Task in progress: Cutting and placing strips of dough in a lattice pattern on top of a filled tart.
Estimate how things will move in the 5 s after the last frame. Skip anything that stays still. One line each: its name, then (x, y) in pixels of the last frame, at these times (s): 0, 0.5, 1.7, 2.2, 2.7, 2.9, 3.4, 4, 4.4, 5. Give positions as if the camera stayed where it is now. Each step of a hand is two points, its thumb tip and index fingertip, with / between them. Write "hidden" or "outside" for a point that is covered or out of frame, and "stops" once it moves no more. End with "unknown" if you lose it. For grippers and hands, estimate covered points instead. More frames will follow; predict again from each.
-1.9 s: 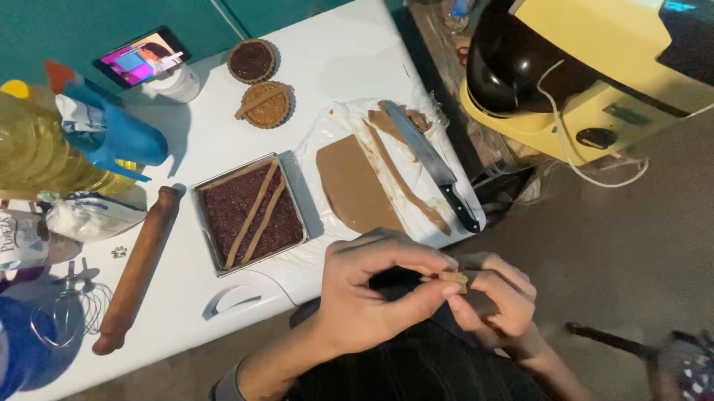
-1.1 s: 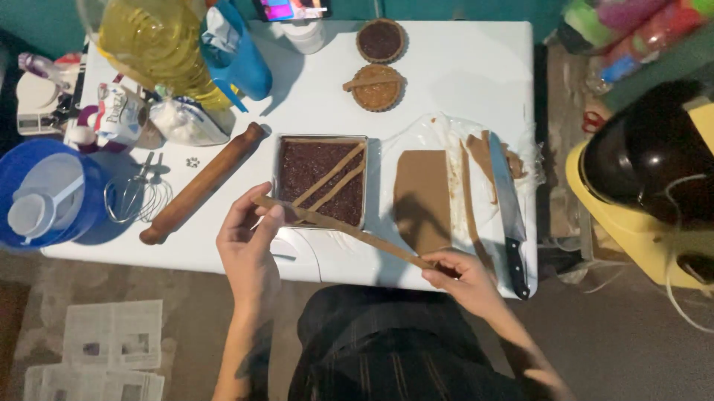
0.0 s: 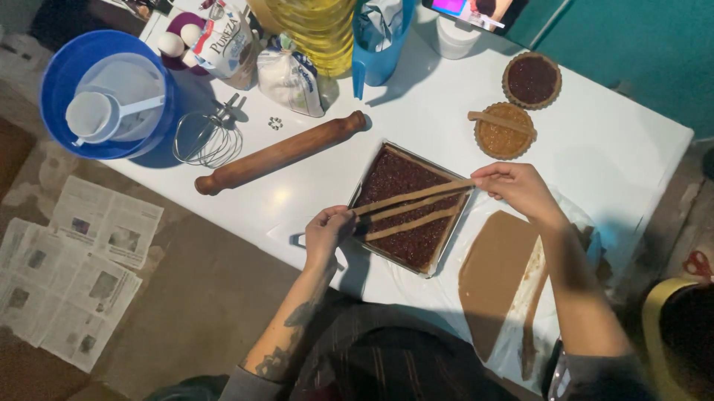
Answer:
long dough strip: (413, 196) (411, 187) (407, 187) stops
right hand: (479, 183)/(474, 180) (477, 178)/(473, 175) (473, 178)/(470, 174) (463, 178)/(464, 173) (459, 178)/(463, 172) (459, 181)/(464, 173) (455, 177)/(465, 171) (450, 176)/(461, 172) (450, 176)/(461, 171) (446, 182)/(460, 168)

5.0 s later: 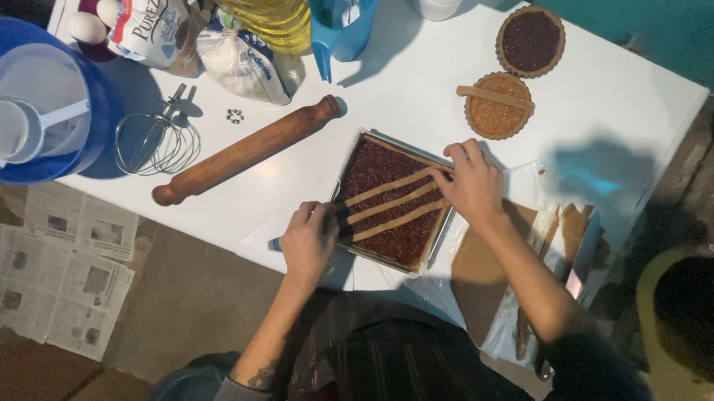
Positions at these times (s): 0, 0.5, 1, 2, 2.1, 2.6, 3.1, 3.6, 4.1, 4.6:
long dough strip: (387, 187) (386, 189) (392, 187) (419, 194) stops
large black-handled knife: (573, 290) (573, 290) (573, 290) (574, 288) (572, 288) (610, 308) (549, 298) (487, 282) (446, 269) (379, 214)
left hand: (333, 219)/(330, 207) (337, 214)/(321, 203) (343, 211)/(322, 196) (335, 230)/(316, 213) (337, 235)/(317, 219) (337, 217)/(325, 201) (426, 135)/(440, 132) (434, 139)/(442, 145) (425, 133)/(429, 139) (432, 128)/(443, 136)
right hand: (434, 172)/(449, 157) (432, 175)/(446, 154) (428, 181)/(446, 153) (537, 318)/(565, 325) (533, 318)/(558, 326) (570, 343)/(585, 341) (540, 351)/(554, 314) (477, 336)/(462, 331) (408, 303)/(432, 285) (322, 229)/(359, 230)

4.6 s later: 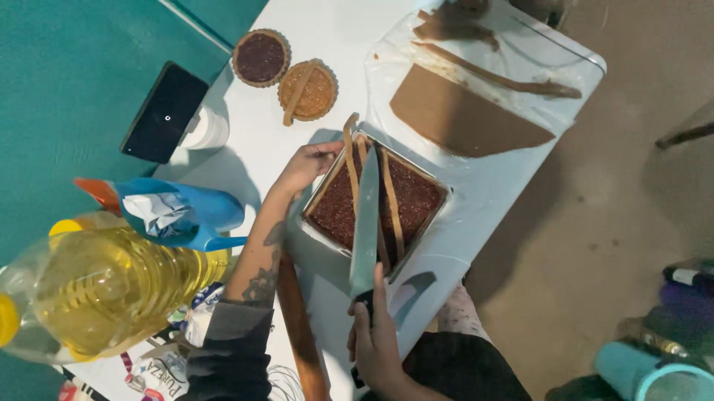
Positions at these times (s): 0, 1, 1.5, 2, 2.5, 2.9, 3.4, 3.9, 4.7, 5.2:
large black-handled knife: (364, 251) (339, 234) (338, 235) (340, 233) (342, 237) (337, 252) (420, 225) (485, 122) (479, 122) (479, 122)
short dough strip: hidden hidden hidden hidden (351, 144) (344, 145) (331, 133) (355, 195) (442, 198) (407, 228)
left hand: (331, 160)/(343, 149) (329, 160)/(339, 150) (329, 161)/(338, 151) (332, 165)/(341, 154) (337, 170)/(345, 160) (345, 149)/(338, 149) (329, 138)/(328, 139) (347, 212)/(351, 201) (434, 235)/(436, 218) (384, 271)/(376, 253)
right hand: (361, 307)/(383, 268) (324, 293)/(352, 259) (322, 292)/(349, 259) (326, 293)/(350, 259) (329, 296)/(353, 263) (329, 313)/(350, 275) (439, 299)/(439, 266) (541, 164)/(520, 140) (470, 165)/(444, 168) (442, 201)/(428, 197)

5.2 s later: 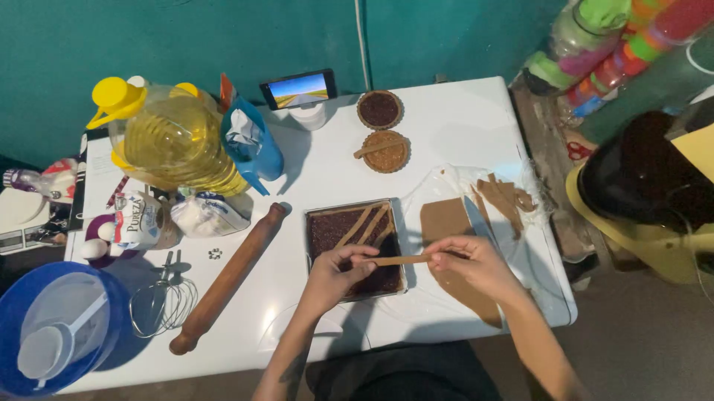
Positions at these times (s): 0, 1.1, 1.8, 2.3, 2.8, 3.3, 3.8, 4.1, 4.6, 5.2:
short dough strip: (399, 260) (385, 170) (383, 163) (381, 161) (380, 158) (381, 157) (380, 151) (373, 122) (370, 107) (369, 107)
left hand: (373, 268)/(375, 254) (364, 182)/(359, 176) (363, 176)/(360, 171) (361, 173)/(359, 168) (361, 171)/(359, 167) (359, 174)/(358, 167) (358, 174)/(357, 164) (353, 139)/(351, 133) (351, 121)/(348, 120) (350, 123)/(349, 120)
right hand: (436, 259)/(428, 252) (411, 167)/(409, 160) (406, 159)/(408, 154) (406, 159)/(408, 153) (406, 159)/(407, 152) (405, 157)/(407, 150) (406, 152)/(407, 145) (400, 124)/(401, 118) (394, 106)/(396, 101) (394, 105)/(396, 100)

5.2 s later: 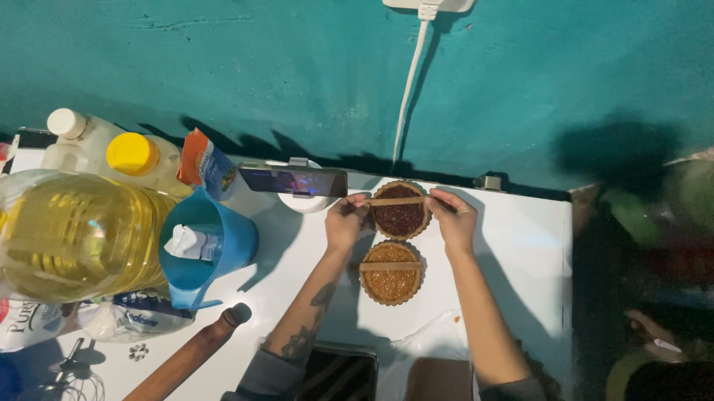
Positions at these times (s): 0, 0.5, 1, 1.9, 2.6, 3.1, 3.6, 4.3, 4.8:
left hand: (365, 205)/(364, 197) (371, 201)/(365, 198) (352, 220)/(351, 213) outside/(290, 392) outside outside outside outside outside
right hand: (427, 200)/(431, 193) (427, 200)/(434, 190) (466, 222)/(473, 212) outside outside outside outside outside outside

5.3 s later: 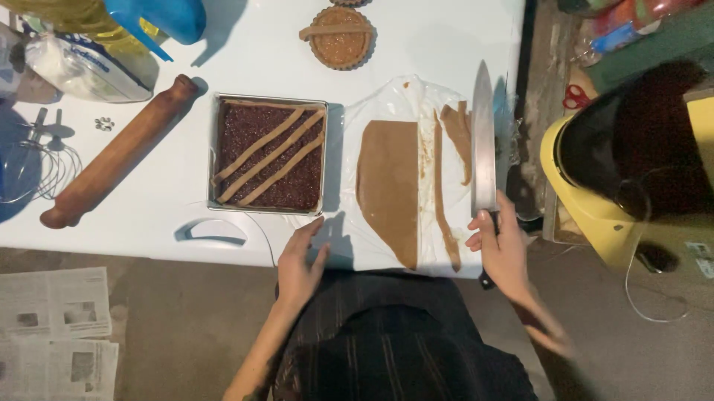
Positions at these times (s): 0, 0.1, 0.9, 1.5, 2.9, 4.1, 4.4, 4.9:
large black-handled knife: (484, 173) (481, 171) (434, 184) (424, 185) (427, 170) (424, 174) (419, 175) (413, 177)
left hand: (326, 244)/(318, 215) (329, 243)/(324, 218) (338, 230)/(337, 215) (380, 165)/(411, 135) (390, 156)/(408, 134) (390, 144)/(421, 123) stops
right hand: (480, 214)/(488, 193) (478, 214)/(486, 192) (427, 238)/(451, 202) (409, 246)/(429, 214) (408, 245)/(427, 208) (412, 247)/(425, 211) (405, 253)/(418, 211) (403, 250)/(414, 209)

